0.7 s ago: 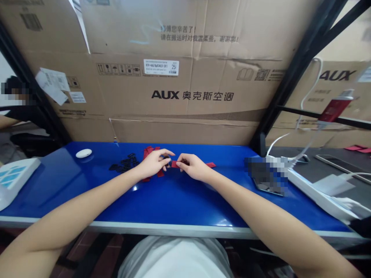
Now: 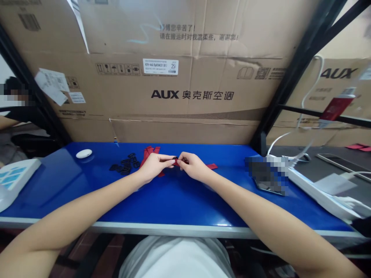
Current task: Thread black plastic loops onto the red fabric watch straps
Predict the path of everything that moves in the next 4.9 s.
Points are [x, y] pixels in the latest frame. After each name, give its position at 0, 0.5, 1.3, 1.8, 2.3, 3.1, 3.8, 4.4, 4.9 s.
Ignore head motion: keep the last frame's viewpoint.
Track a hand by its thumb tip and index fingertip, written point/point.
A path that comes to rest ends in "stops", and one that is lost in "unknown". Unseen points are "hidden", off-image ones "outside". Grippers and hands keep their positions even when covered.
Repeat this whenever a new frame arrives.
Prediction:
red fabric watch strap: [194, 164] [195, 167] [182, 160] [189, 165] [191, 168] [182, 161] [182, 148] [186, 159] [181, 157]
black plastic loop: hidden hidden hidden [132, 159] [145, 159] [175, 159] [178, 147] [178, 156] [179, 156]
left hand: [177, 162]/[177, 156] [175, 162]/[176, 158] [169, 154]/[167, 152] [136, 158]/[130, 155] unknown
right hand: [179, 162]/[180, 165] [178, 161]/[180, 165] [178, 159]/[178, 163] [181, 154]/[183, 157] [181, 154]/[182, 158] [180, 160]/[182, 164] [182, 149]/[184, 150] [185, 152]/[187, 153] [182, 156]/[185, 158]

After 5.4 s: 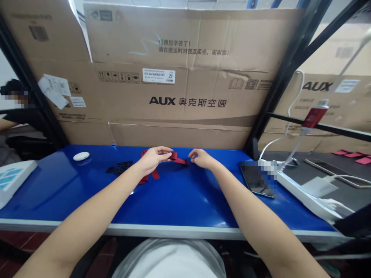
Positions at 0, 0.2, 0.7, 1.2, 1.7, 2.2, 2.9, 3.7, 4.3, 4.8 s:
red fabric watch strap: [179, 160] [177, 159] [173, 157] [180, 169] [179, 165] [179, 153] [175, 159] [176, 157] stops
black plastic loop: [172, 155] [171, 155] [160, 157] [169, 153] [169, 154] [173, 154] hidden hidden hidden [176, 153]
left hand: [173, 155]/[172, 151] [172, 154]/[170, 151] [159, 157]/[158, 155] [170, 147]/[167, 151] [170, 149]/[166, 152] [174, 151]/[175, 150] [179, 160]/[180, 155] [181, 159]/[178, 152] [181, 159]/[177, 152] [179, 157]/[171, 151]
right hand: [189, 160]/[189, 157] [185, 167]/[185, 162] [190, 155]/[190, 152] [178, 155]/[177, 155] [186, 171]/[189, 168] [180, 153]/[178, 153] [178, 158]/[180, 161] [180, 156]/[180, 158] [180, 155]/[180, 158] [176, 160]/[174, 150]

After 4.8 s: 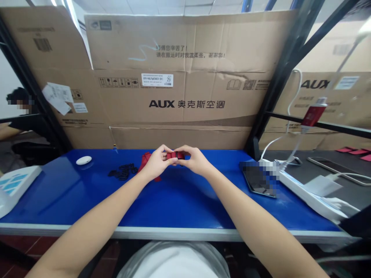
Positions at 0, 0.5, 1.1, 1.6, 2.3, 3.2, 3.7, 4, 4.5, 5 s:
red fabric watch strap: [176, 156] [179, 158] [179, 168] [178, 164] [178, 164] [178, 164] [178, 164] [178, 164] [177, 164] [202, 157]
black plastic loop: [177, 155] [184, 158] [181, 162] [178, 158] [178, 158] [178, 158] [178, 158] [178, 158] [178, 158] [200, 152]
left hand: [179, 159]/[171, 153] [176, 157]/[172, 155] [178, 174]/[180, 171] [178, 170]/[179, 165] [179, 175]/[182, 168] [175, 172]/[172, 163] [175, 172]/[171, 163] [175, 172]/[171, 163] [159, 162]/[150, 158] [146, 165]/[139, 163]
right hand: [177, 162]/[174, 152] [178, 162]/[174, 156] [185, 166]/[183, 159] [189, 167]/[190, 160] [189, 168]/[189, 160] [181, 172]/[184, 160] [181, 172]/[184, 161] unknown

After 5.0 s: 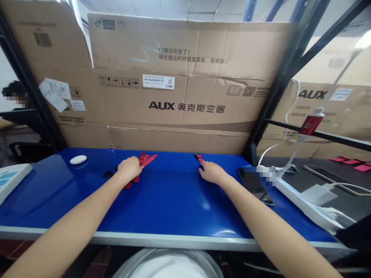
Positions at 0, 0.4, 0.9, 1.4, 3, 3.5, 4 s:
red fabric watch strap: [201, 161] [209, 160] stops
red fabric watch strap: [140, 168] [156, 162] [182, 177] [187, 178] [174, 173] [197, 171] [197, 171]
black plastic loop: [199, 156] [207, 156] stops
black plastic loop: hidden hidden hidden [129, 164] [171, 172] hidden hidden
black plastic loop: hidden hidden hidden hidden hidden [114, 172] [118, 164]
left hand: [143, 167]/[136, 164] [157, 169]/[159, 169] [149, 158]/[147, 160] [133, 163]/[125, 162] [177, 173]/[175, 170] unknown
right hand: [200, 169]/[201, 166] [193, 171]/[189, 160] [189, 179]/[180, 177] [176, 180]/[175, 176] [175, 173]/[175, 173] [182, 166]/[185, 169] [182, 165]/[185, 168]

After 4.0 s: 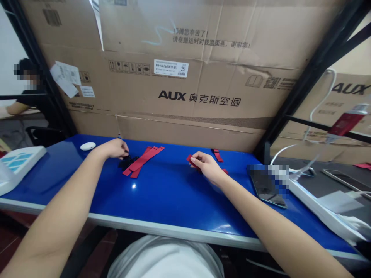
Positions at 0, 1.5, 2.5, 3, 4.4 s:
red fabric watch strap: [206, 165] [183, 169] [188, 164] [180, 163] [187, 176]
black plastic loop: [126, 153] [180, 165] [181, 164] [173, 155] [182, 171]
left hand: [137, 152]/[134, 150] [180, 169]/[184, 166] [178, 167]/[179, 163] [173, 154]/[170, 154] [185, 171]/[185, 169]
right hand: [190, 158]/[192, 161] [185, 169]/[188, 171] [194, 165]/[191, 158] [190, 161]/[189, 161] [181, 175]/[186, 176]

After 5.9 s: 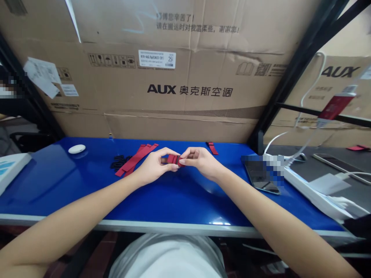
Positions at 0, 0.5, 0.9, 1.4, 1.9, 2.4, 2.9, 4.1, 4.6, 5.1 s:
red fabric watch strap: [175, 160] [176, 159] [178, 159] [177, 159] [175, 163] [205, 149] stops
red fabric watch strap: hidden hidden hidden hidden hidden [137, 160] [137, 160] [161, 156] [180, 168] [184, 170]
black plastic loop: hidden [177, 158] [179, 159] [184, 159] [175, 156] [204, 144] stops
left hand: [180, 168]/[180, 157] [179, 166]/[174, 155] [178, 166]/[171, 157] [171, 158]/[169, 155] [176, 172]/[178, 171] [173, 168]/[169, 156] [173, 168]/[167, 156] [159, 161]/[162, 162] unknown
right hand: [179, 163]/[183, 159] [177, 165]/[177, 150] [179, 165]/[176, 154] [179, 166]/[177, 157] [183, 161]/[185, 154] [178, 170]/[182, 155] unknown

